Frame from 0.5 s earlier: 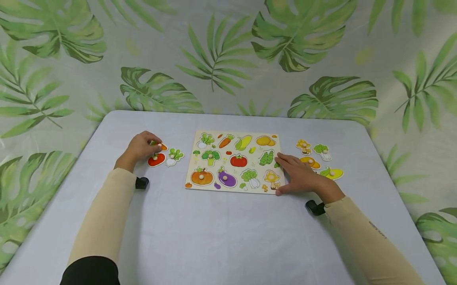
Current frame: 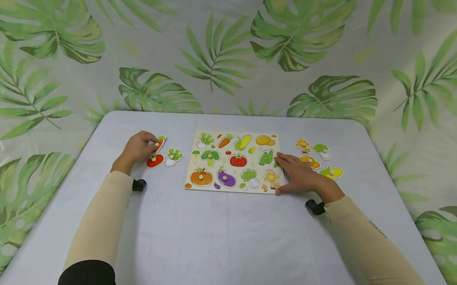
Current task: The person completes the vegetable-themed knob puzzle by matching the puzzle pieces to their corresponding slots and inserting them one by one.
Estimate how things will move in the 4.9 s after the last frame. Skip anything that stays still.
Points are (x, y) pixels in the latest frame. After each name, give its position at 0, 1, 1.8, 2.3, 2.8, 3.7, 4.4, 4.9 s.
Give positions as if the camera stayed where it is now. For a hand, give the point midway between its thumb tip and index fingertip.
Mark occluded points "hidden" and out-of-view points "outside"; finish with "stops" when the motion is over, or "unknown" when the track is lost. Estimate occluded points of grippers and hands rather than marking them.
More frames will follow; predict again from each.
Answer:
orange carrot puzzle piece: (159, 144) (186, 136) (221, 141) stops
left hand: (162, 146) (190, 138) (221, 143) (227, 141) (228, 142) (228, 142) (207, 139) (173, 147)

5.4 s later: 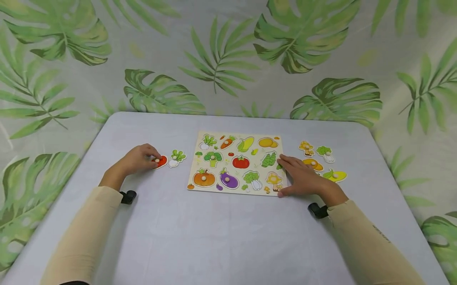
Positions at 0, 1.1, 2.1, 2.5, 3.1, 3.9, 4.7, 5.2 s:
red tomato puzzle piece: (159, 162) (159, 161) (158, 158) (162, 155) (182, 152) (223, 155) (237, 161) (240, 163)
left hand: (164, 162) (163, 161) (162, 156) (166, 154) (186, 150) (226, 154) (241, 159) (243, 161)

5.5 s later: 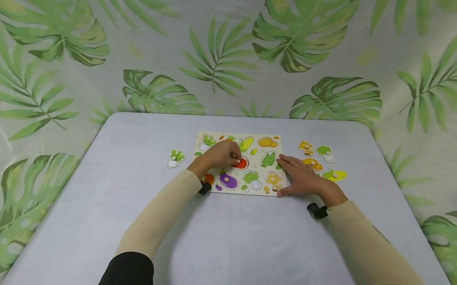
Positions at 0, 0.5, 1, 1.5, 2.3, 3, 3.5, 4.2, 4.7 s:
left hand: (243, 162) (244, 161) (244, 161) (244, 161) (243, 155) (200, 155) (174, 156) (176, 158) (179, 158)

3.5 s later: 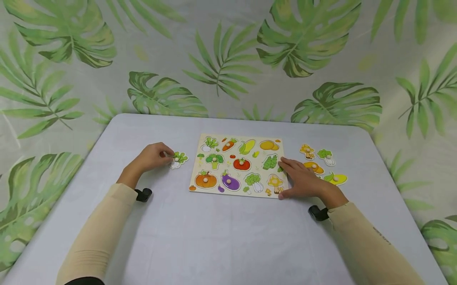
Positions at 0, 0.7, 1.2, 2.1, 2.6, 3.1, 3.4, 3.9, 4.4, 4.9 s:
white radish puzzle piece: (179, 160) (179, 160) (180, 160) (180, 160) (179, 160) (184, 152) (190, 145) (202, 142) (208, 140) (210, 143)
left hand: (177, 157) (179, 159) (183, 159) (183, 160) (182, 159) (188, 152) (193, 146) (204, 141) (211, 141) (213, 141)

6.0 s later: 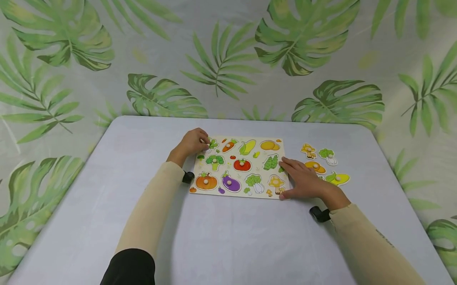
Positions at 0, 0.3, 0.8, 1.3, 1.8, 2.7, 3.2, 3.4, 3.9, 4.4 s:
left hand: (212, 146) (212, 145) (212, 145) (205, 146) (200, 182) (201, 180) stops

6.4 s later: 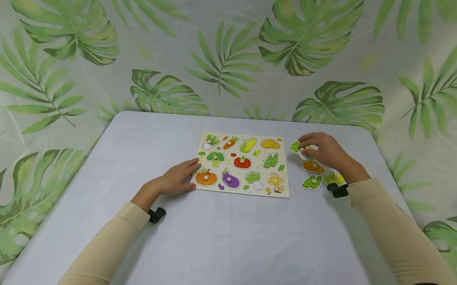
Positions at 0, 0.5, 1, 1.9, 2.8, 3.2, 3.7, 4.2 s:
green and white cabbage puzzle piece: (300, 150) (278, 162) (261, 176) (255, 181) stops
right hand: (302, 151) (282, 162) (264, 176) (258, 182) (256, 182) (257, 182) (256, 182) (264, 175)

